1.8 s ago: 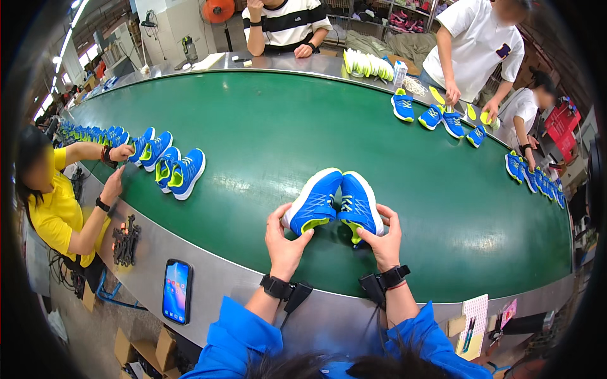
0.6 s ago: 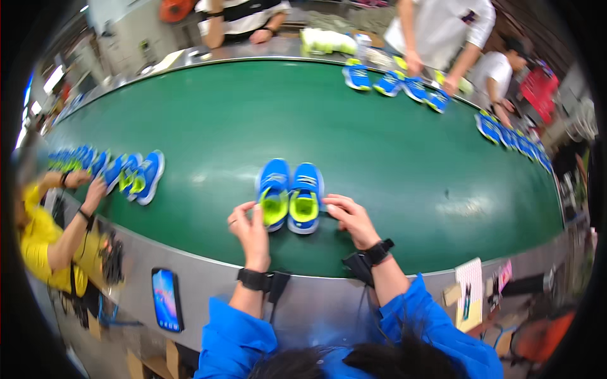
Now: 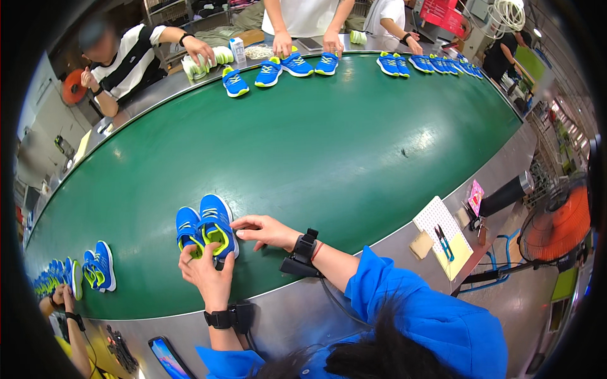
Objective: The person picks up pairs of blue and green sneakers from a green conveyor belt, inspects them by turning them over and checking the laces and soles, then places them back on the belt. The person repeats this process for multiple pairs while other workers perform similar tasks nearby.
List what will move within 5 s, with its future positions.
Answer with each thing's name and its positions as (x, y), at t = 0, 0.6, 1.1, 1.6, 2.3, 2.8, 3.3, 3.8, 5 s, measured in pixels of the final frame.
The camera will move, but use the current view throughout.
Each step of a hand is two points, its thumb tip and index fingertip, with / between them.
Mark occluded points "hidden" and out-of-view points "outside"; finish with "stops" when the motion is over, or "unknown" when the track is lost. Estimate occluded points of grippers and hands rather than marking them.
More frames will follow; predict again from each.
blue and green sneaker: (190, 232) (155, 240) (150, 252) stops
blue and green sneaker: (218, 227) (180, 238) (171, 244) stops
left hand: (229, 257)/(215, 247) (188, 262)/(168, 257) (236, 250)/(230, 251) (254, 251)/(250, 251) (250, 247)/(252, 255) (246, 245)/(253, 252) (237, 244)/(248, 249) (234, 243)/(244, 250) (238, 238)/(256, 244)
right hand: (239, 232)/(231, 224) (241, 229)/(236, 225) (239, 241)/(236, 240) (249, 245)/(246, 249) (253, 245)/(243, 244) (257, 247)/(244, 242) (259, 255)/(239, 239) (260, 262)/(236, 239) (264, 256)/(241, 234)

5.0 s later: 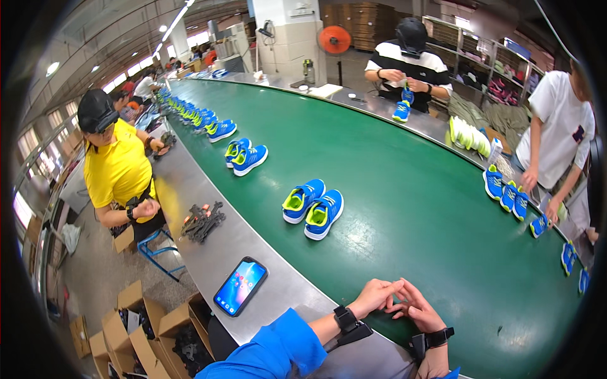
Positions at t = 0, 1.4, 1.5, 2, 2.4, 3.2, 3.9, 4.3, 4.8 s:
blue and green sneaker: (508, 196) (508, 196) (508, 196) (508, 196) (498, 185) (462, 248) (421, 294) (392, 336) (354, 370)
blue and green sneaker: (493, 182) (493, 182) (493, 182) (493, 182) (496, 180) (484, 278) (442, 325) (445, 373) outside
left hand: (402, 281)/(402, 296) (396, 282)/(398, 297) (395, 282)/(398, 297) (388, 295)/(391, 308) (387, 297)/(390, 307) (393, 276)/(394, 270) (417, 295)/(414, 262) (394, 329)/(387, 300) (420, 364)/(417, 360)
right hand: (408, 309)/(403, 280) (401, 299)/(403, 275) (404, 296)/(404, 272) (479, 192)/(485, 185) (485, 196)/(491, 193) (479, 263)/(472, 247) (450, 298)/(454, 276) (470, 350)/(476, 319) (437, 368)/(461, 338)

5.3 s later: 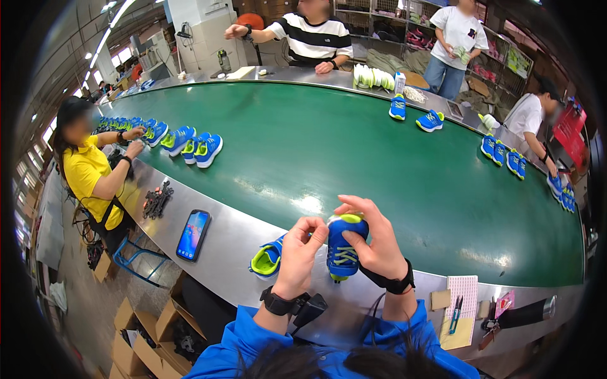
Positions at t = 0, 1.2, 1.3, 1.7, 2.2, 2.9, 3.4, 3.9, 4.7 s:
blue and green sneaker: (269, 258) (269, 258) (269, 258) (269, 258) (269, 258) (269, 258) (269, 258) (269, 258) (288, 255)
blue and green sneaker: (345, 246) (337, 257) (335, 258) (335, 259) (339, 256) (338, 257) (342, 259) (389, 244) (334, 260)
left hand: (325, 226)/(324, 226) (331, 226)/(333, 226) (329, 224)/(332, 225) (319, 237)/(328, 224) (319, 232)/(328, 227) (311, 228)/(311, 223) (316, 207)/(317, 208) (356, 211)/(353, 201) (277, 262)/(268, 248)
right hand: (350, 232)/(343, 198) (352, 242)/(350, 201) (352, 243)/(352, 201) (349, 243)/(351, 199) (348, 241)/(350, 197) (345, 242)/(346, 200) (353, 245)/(352, 202) (385, 224)/(388, 192) (337, 244)/(363, 237)

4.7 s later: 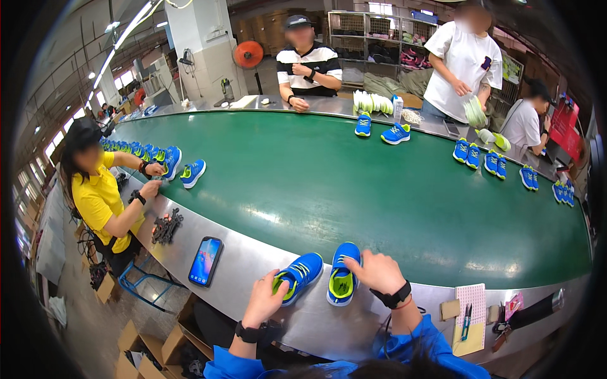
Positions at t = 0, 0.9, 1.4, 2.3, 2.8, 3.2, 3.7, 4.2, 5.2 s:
blue and green sneaker: (298, 277) (295, 269) (280, 256) (282, 269) (285, 268) (287, 268) (264, 174) (248, 164) (248, 164)
blue and green sneaker: (344, 273) (330, 254) (327, 250) (321, 263) (319, 271) (320, 269) (281, 181) (263, 174) (263, 174)
left hand: (288, 284)/(278, 271) (294, 290)/(306, 279) (281, 289)/(271, 262) (284, 289)/(262, 273) (289, 299)/(271, 275) (328, 307)/(317, 289) (284, 196)/(266, 182) (330, 249)/(336, 251) (326, 195)/(335, 213)
right hand: (345, 264)/(369, 255) (344, 266)/(337, 251) (342, 269)/(346, 233) (329, 276)/(344, 255) (337, 284)/(340, 271) (344, 274)/(343, 268) (361, 264)/(354, 257) (330, 256)/(325, 244) (322, 227)/(332, 192)

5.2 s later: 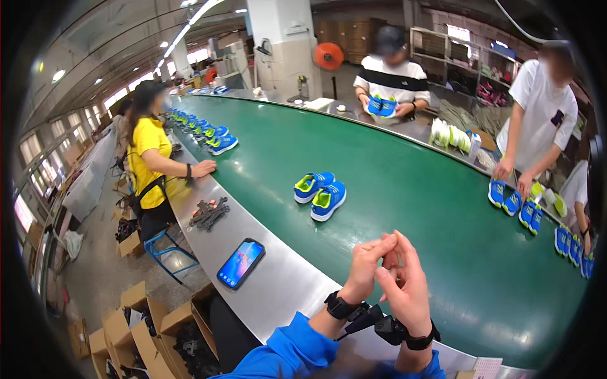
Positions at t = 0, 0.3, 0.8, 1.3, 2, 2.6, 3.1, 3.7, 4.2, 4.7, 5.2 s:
left hand: (390, 235)/(393, 256) (373, 234)/(377, 251) (375, 233)/(379, 246) (384, 247)/(382, 252) (382, 259)/(378, 260) (381, 266)/(370, 270) (380, 269)/(371, 275) (385, 258)/(375, 259) (380, 258)/(378, 252) (373, 248)/(377, 254) (367, 244)/(373, 256)
right hand: (377, 272)/(397, 234) (364, 265)/(380, 231) (363, 265)/(376, 230) (372, 265)/(379, 241) (371, 263)/(376, 247) (372, 263)/(376, 252) (372, 263)/(373, 251) (371, 268)/(374, 246) (372, 269)/(377, 244) (366, 276)/(374, 240) (355, 282)/(369, 237)

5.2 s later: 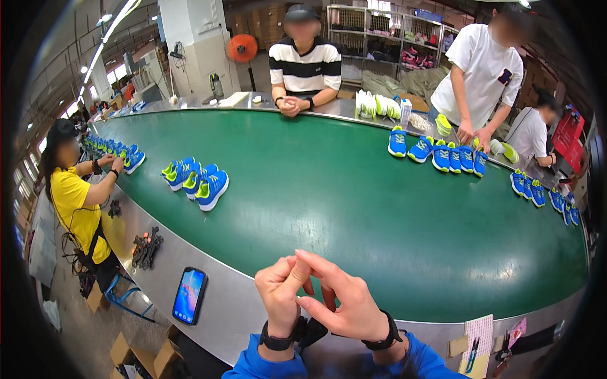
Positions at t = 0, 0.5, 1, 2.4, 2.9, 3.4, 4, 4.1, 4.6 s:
left hand: (304, 256)/(315, 265) (294, 251)/(315, 266) (323, 257)/(316, 265) (289, 247)/(306, 266) (289, 247)/(297, 271) (303, 244)/(302, 247) (297, 256)/(292, 254) (295, 255)/(293, 257) (296, 254)/(290, 250)
right hand: (302, 301)/(303, 251) (302, 302)/(304, 248) (319, 290)/(322, 257) (297, 301)/(304, 252) (303, 298)/(302, 255) (310, 293)/(310, 248) (301, 300)/(291, 261) stops

